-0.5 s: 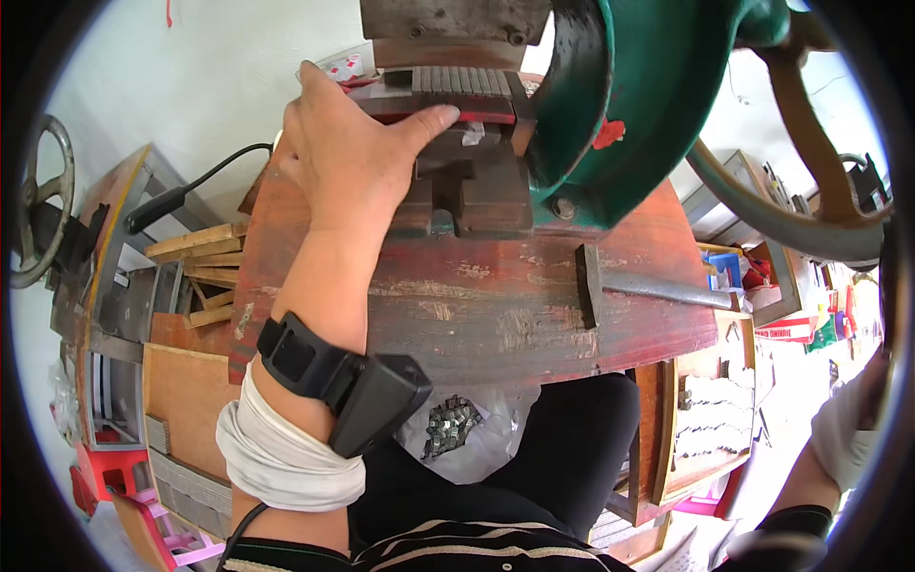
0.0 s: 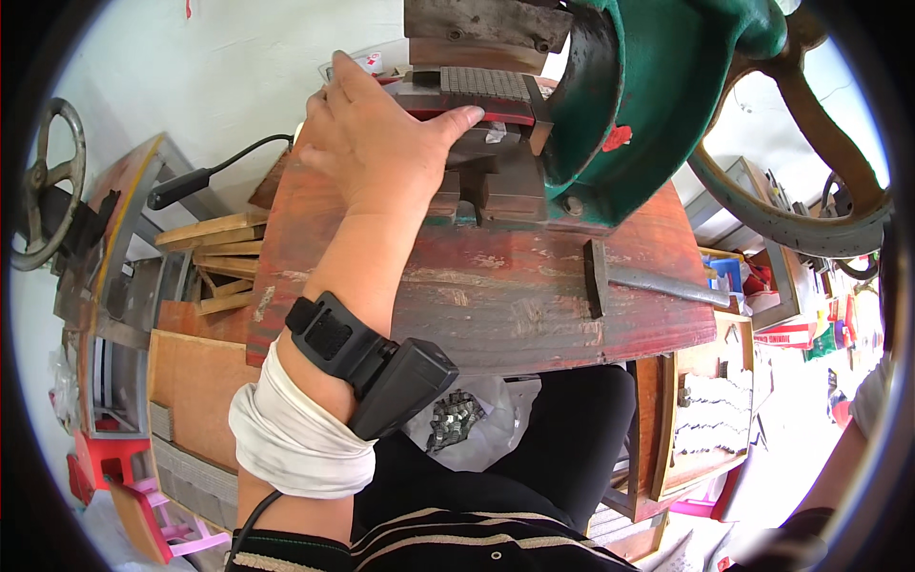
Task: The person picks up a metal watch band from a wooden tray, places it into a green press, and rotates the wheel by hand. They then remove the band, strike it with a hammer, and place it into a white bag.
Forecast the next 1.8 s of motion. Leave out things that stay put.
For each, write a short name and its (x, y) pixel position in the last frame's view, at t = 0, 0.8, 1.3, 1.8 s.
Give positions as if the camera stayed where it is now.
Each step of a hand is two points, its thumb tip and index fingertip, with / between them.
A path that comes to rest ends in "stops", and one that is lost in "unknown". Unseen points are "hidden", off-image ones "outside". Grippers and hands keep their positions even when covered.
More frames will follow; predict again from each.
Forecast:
metal watch band links: (483, 83) (483, 83) (485, 87) (445, 183)
flat metal bar with red edge: (457, 107) (339, 280) (371, 274) hidden
left hand: (462, 117)/(345, 65) (338, 291)/(291, 258) (489, 127)/(471, 79) (443, 242)/(409, 193)

